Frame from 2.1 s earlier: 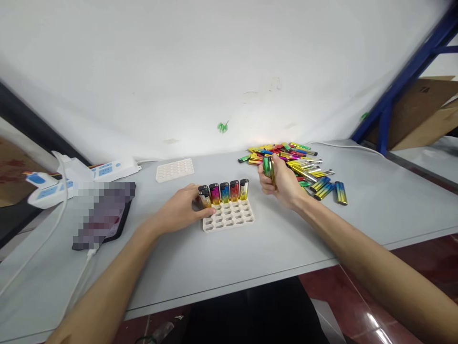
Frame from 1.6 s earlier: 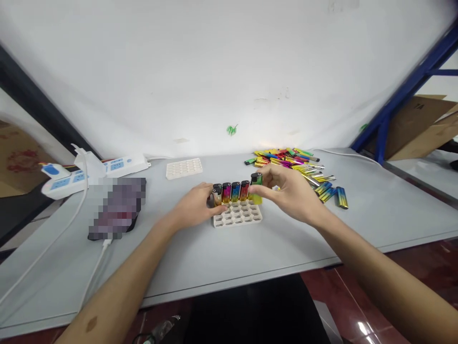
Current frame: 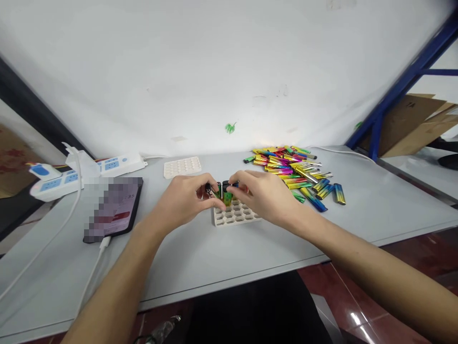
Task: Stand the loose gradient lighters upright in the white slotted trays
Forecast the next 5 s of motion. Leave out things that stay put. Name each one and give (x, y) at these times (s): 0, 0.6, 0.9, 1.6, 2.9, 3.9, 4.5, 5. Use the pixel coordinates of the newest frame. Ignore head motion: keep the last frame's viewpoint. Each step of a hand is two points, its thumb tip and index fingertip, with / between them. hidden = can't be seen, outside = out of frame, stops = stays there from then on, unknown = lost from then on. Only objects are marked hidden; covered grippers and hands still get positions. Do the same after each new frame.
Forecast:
blue-gold gradient lighter: (314, 201) hidden hidden hidden (282, 171) (285, 180) (285, 179) (273, 187)
left hand: (228, 201)/(215, 197) (230, 197)/(212, 193) (221, 187)/(212, 193) (218, 194)/(209, 197) (234, 207)/(222, 199) (233, 206)/(224, 196) stops
right hand: (231, 189)/(234, 186) (286, 180)/(285, 182) (294, 196)/(296, 192) (290, 199)/(291, 190) (285, 153)/(276, 175) (280, 166)/(286, 187) (281, 166)/(286, 187) (269, 184)/(268, 188)

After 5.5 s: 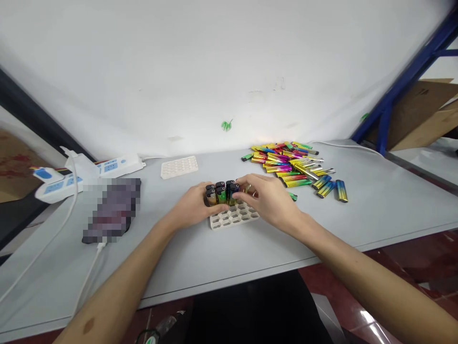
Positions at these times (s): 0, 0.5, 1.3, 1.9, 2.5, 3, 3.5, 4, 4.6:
red-gold gradient lighter: (289, 174) (289, 174) (289, 174) (283, 179) (287, 160) (290, 173) (289, 170) (295, 173) (292, 172)
left hand: (230, 206)/(222, 196) (231, 208)/(221, 198) (229, 204)/(219, 191) (224, 206)/(214, 199) (225, 206)/(213, 198) (226, 205)/(213, 196) stops
right hand: (233, 196)/(235, 190) (232, 196)/(241, 201) (300, 153)/(301, 170) (281, 181)/(279, 179) (286, 161)/(282, 159) (282, 162)/(283, 168) (289, 155)/(283, 178) (290, 156)/(296, 179) (290, 154)/(291, 179)

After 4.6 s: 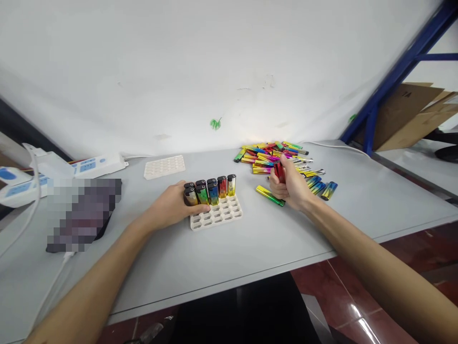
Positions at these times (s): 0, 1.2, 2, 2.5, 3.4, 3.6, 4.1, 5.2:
red-gold gradient lighter: (280, 173) (224, 190) (228, 188) stops
right hand: (278, 155)/(279, 180) (226, 193)/(229, 194) (234, 187)/(247, 203) (265, 166)/(269, 168) (260, 161)/(266, 162) (257, 158)/(258, 162) (272, 147)/(270, 175) (272, 151)/(273, 176)

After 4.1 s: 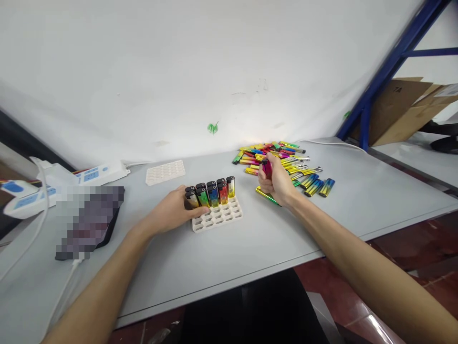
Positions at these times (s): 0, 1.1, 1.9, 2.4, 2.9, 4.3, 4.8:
magenta-gold gradient lighter: (267, 169) (267, 170) (244, 184) (236, 189) (235, 189) (233, 178) (233, 178)
white slotted tray: (217, 213) (217, 213) (217, 213) (217, 213) (217, 213) (218, 200) (217, 201)
left hand: (209, 210)/(196, 203) (209, 210)/(195, 203) (209, 208)/(196, 202) (209, 208)/(196, 201) (208, 211)/(198, 202) (208, 195)/(194, 196) (202, 198)/(195, 195)
right hand: (268, 149)/(267, 175) (267, 152)/(270, 176) (243, 180)/(244, 183) (236, 190)/(240, 189) (238, 186)/(239, 187) (247, 182)/(252, 191) (274, 202)/(279, 198)

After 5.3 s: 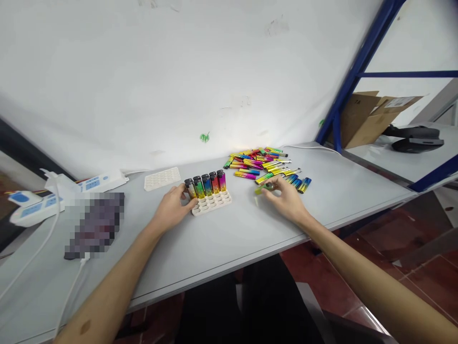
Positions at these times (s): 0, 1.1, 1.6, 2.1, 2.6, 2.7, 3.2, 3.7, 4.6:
green-gold gradient lighter: (265, 189) (240, 171) (243, 172) (244, 172) (232, 177) (229, 183) (193, 195) stops
right hand: (261, 189)/(266, 187) (236, 159)/(239, 170) (242, 163)/(246, 178) (242, 163)/(246, 178) (227, 174)/(229, 179) (221, 180)/(225, 183) (194, 198)/(194, 195) (212, 178)/(226, 190) (246, 165)/(252, 169)

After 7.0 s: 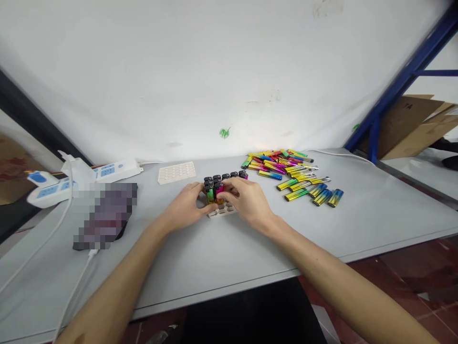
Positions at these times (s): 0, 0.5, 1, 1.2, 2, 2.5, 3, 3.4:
blue-gold gradient lighter: (323, 197) (323, 197) (323, 197) (324, 195) (273, 172) (280, 179) (279, 181) (276, 180)
right hand: (219, 195)/(218, 187) (224, 193)/(232, 201) (307, 194)/(322, 181) (307, 199)/(324, 182) (267, 174)/(266, 169) (277, 168)/(279, 186) (276, 165)/(279, 188) (275, 166)/(271, 188)

